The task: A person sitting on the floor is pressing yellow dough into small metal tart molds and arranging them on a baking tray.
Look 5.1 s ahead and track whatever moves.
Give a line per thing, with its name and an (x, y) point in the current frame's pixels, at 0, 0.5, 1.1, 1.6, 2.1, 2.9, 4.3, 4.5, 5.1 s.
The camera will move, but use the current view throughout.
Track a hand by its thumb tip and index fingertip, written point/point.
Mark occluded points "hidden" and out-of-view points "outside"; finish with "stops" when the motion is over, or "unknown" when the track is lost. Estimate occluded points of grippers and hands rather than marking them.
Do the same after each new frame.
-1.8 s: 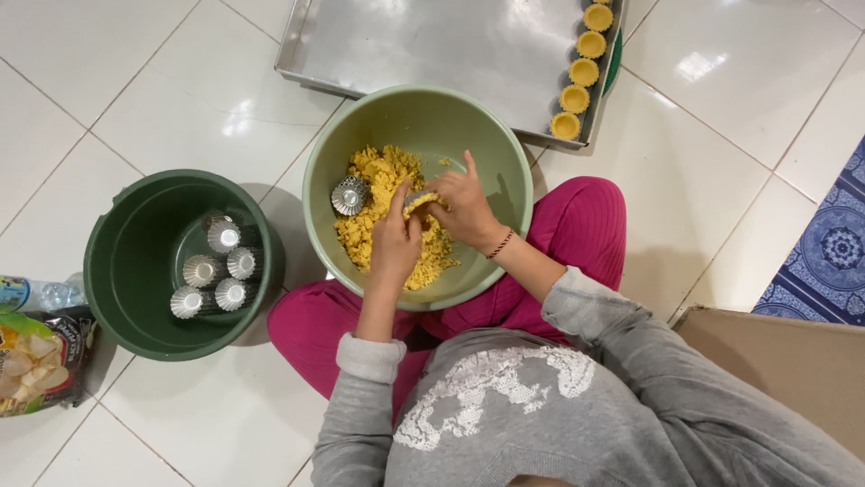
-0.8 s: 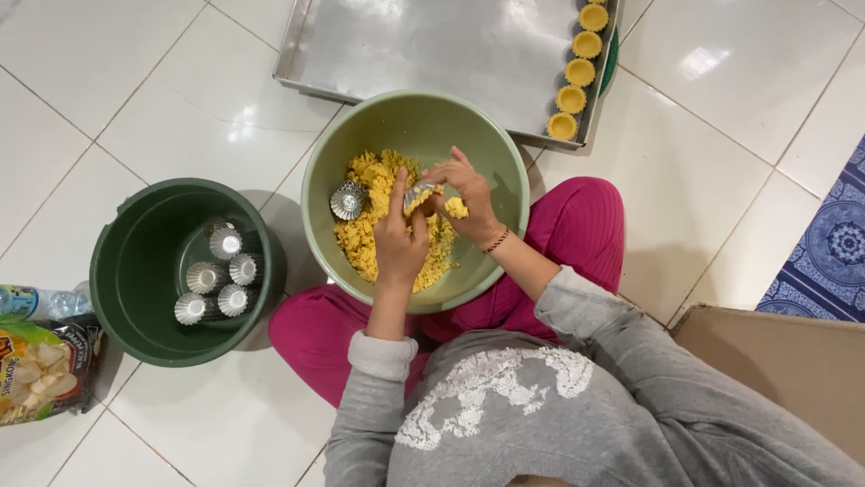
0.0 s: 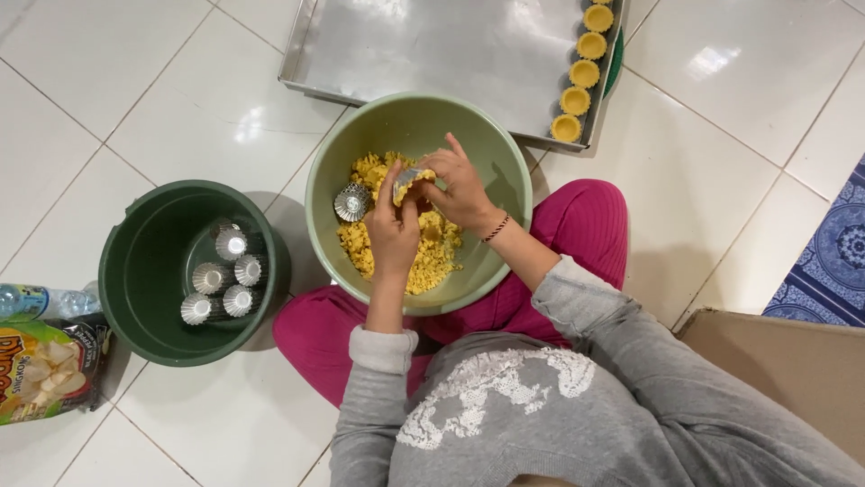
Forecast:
fluted metal tart mold lined with dough: (412, 184) (415, 186) (435, 222) (425, 228) (421, 233) (423, 226) (429, 220) (426, 220) (434, 224)
left hand: (405, 198)/(395, 163) (404, 195)/(373, 166) (443, 227)/(429, 211) (424, 239)/(423, 217) (428, 236)/(422, 217) (430, 237)/(428, 212) (431, 224)/(414, 194) (431, 222)/(405, 194) (431, 238)/(422, 195)
right hand: (412, 180)/(414, 176) (413, 183)/(418, 181) (405, 282)/(395, 273) (432, 219)/(415, 193) (431, 219)/(417, 190) (427, 209)/(417, 173) (424, 219)/(428, 207) (424, 214)/(432, 205) (422, 226)/(429, 215)

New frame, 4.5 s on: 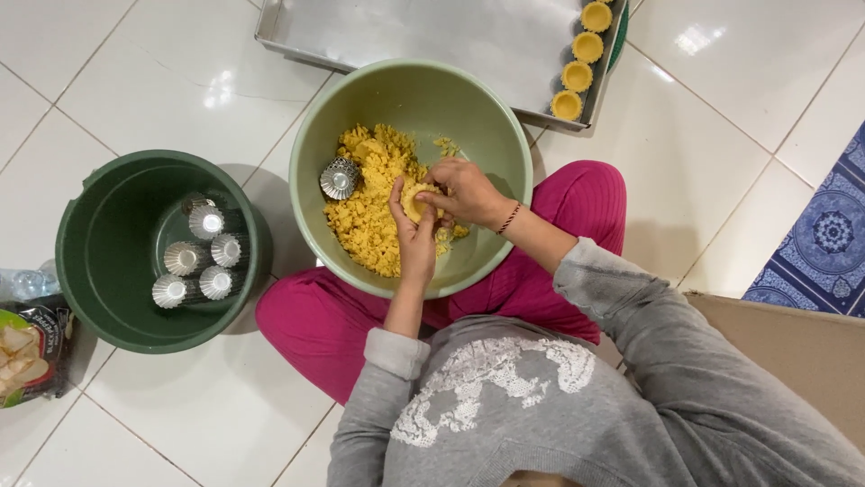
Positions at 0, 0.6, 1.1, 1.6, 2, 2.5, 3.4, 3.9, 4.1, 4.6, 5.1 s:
left hand: (427, 205)/(398, 174) (425, 221)/(416, 175) (428, 227)/(409, 177) (436, 221)/(403, 166) (422, 215)/(420, 189) (424, 205)/(415, 191) (435, 220)/(435, 194) (427, 215)/(423, 191) (431, 225)/(426, 203) (426, 229)/(415, 196) (429, 220)/(419, 193)
right hand: (418, 195)/(426, 186) (416, 208)/(423, 197) (418, 213)/(429, 201) (421, 211)/(436, 205) (433, 212)/(402, 181) (422, 202)/(417, 168) (410, 262)/(377, 223) (411, 267)/(379, 229) (415, 240)/(391, 199) (422, 226)/(399, 181) (427, 217)/(406, 172)

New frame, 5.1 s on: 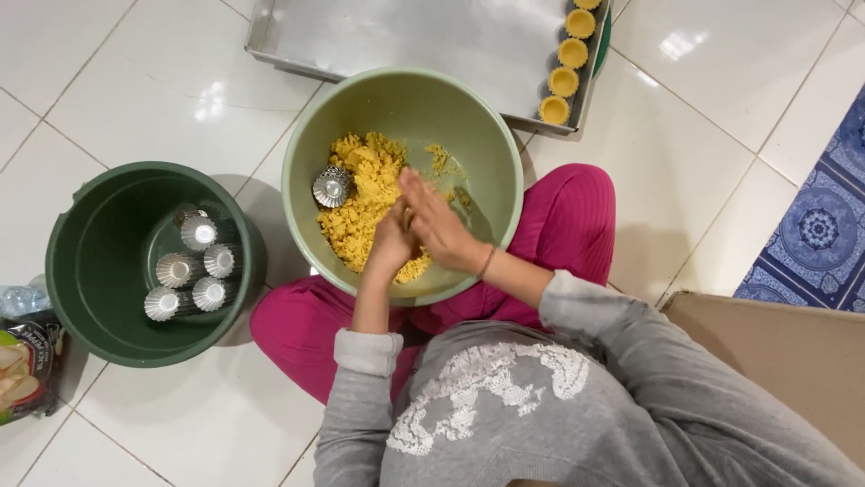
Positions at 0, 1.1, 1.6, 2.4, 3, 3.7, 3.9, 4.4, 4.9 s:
left hand: (422, 228)/(412, 202) (416, 218)/(408, 188) (420, 216)/(405, 183) (414, 215)/(379, 171) (416, 225)/(384, 170) (414, 222)/(383, 161) (416, 219)/(385, 159) (419, 217)/(383, 154) (370, 197)/(410, 168)
right hand: (421, 225)/(399, 181) (414, 210)/(408, 195) (413, 214)/(411, 200) (410, 208)/(415, 197) (410, 209)/(410, 199) (412, 210)/(413, 197) (414, 202)/(415, 192) (414, 204)/(416, 195) (459, 158)/(437, 135)

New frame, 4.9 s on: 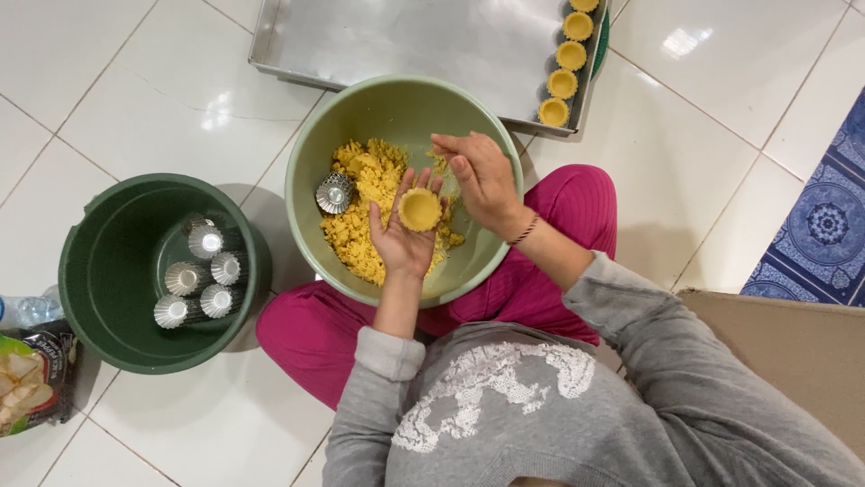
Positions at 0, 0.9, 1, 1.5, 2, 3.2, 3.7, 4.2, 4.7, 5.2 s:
fluted metal tart mold lined with dough: (419, 210) (411, 198) (412, 195) (424, 207) (427, 196) (527, 82) stops
fluted metal tart mold: (335, 193) (335, 193) (335, 193) (335, 193) (335, 193) (340, 183) (335, 188) (329, 188) (333, 217) (333, 216)
left hand: (370, 201)/(409, 171) (373, 192)/(403, 170) (366, 196)/(396, 162) (430, 216)/(407, 154) (438, 208)/(412, 153) (351, 207)/(332, 176) (346, 214)/(333, 183) (346, 221)/(333, 184) (356, 226)/(332, 198) (355, 223)/(329, 196)
right hand: (456, 159)/(433, 138) (399, 193)/(397, 173) (404, 190)/(406, 177) (419, 207)/(421, 194) (420, 194)/(413, 175) (425, 198)/(408, 151) (434, 255)/(420, 193) (435, 189)/(437, 185) (429, 278)/(438, 270) (424, 288)/(434, 282)

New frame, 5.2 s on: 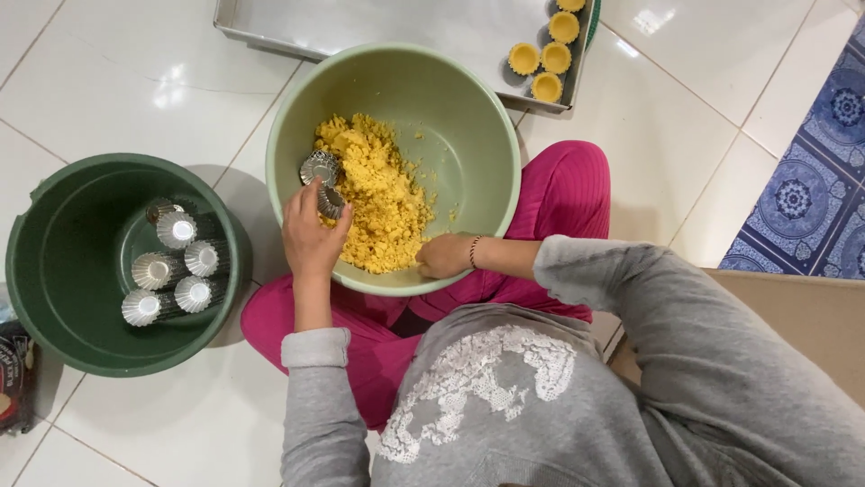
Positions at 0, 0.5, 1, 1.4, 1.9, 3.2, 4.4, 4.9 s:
fluted metal tart mold: (328, 202) (333, 202) (333, 202) (327, 206) (368, 218) (399, 220) (413, 209) (422, 210)
lump of yellow dough: hidden hidden (452, 184) (444, 185) (432, 183) (398, 213) (409, 205) (418, 208)
left hand: (348, 209)/(320, 180) (351, 209)/(321, 182) (349, 210)/(320, 184) (346, 210)/(318, 184) (353, 199)/(357, 199) (376, 206)/(386, 192) (419, 224)/(379, 178) (418, 222)/(396, 171)
right hand: (420, 275)/(428, 269) (414, 235)/(425, 254) (439, 159)/(435, 167) (427, 167)/(428, 161) (431, 168)/(421, 168) (398, 229)/(389, 199) (419, 206)/(408, 184) (431, 211)/(426, 199)

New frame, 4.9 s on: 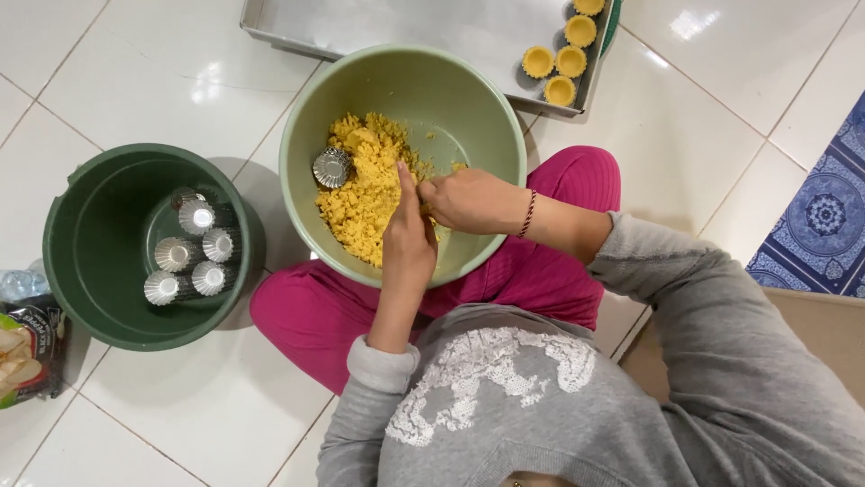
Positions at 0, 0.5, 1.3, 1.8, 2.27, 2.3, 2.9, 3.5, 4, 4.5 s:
fluted metal tart mold: (421, 207) (430, 209) (425, 207) (426, 209) (423, 201) (425, 200) (421, 197) (416, 182) (418, 180) (421, 189)
lump of yellow dough: (422, 205) (431, 207) (426, 203) (428, 205) (426, 197) (428, 196) (424, 199) (416, 180) (418, 177) (421, 187)
left hand: (421, 219)/(400, 167) (421, 222)/(417, 186) (417, 218)/(415, 191) (419, 217)/(415, 186) (417, 208)/(407, 176) (418, 209)/(407, 174) (416, 209)/(407, 167) (407, 191)/(386, 151) (415, 191)/(397, 151) (422, 189)/(402, 155)
right hand: (436, 208)/(432, 197) (441, 212)/(427, 195) (425, 203)/(429, 193) (428, 202)/(434, 197) (425, 198)/(430, 198) (425, 197)/(429, 201) (426, 190)/(435, 183) (415, 182)/(419, 176) (424, 171)/(425, 162) (424, 183)/(436, 178)

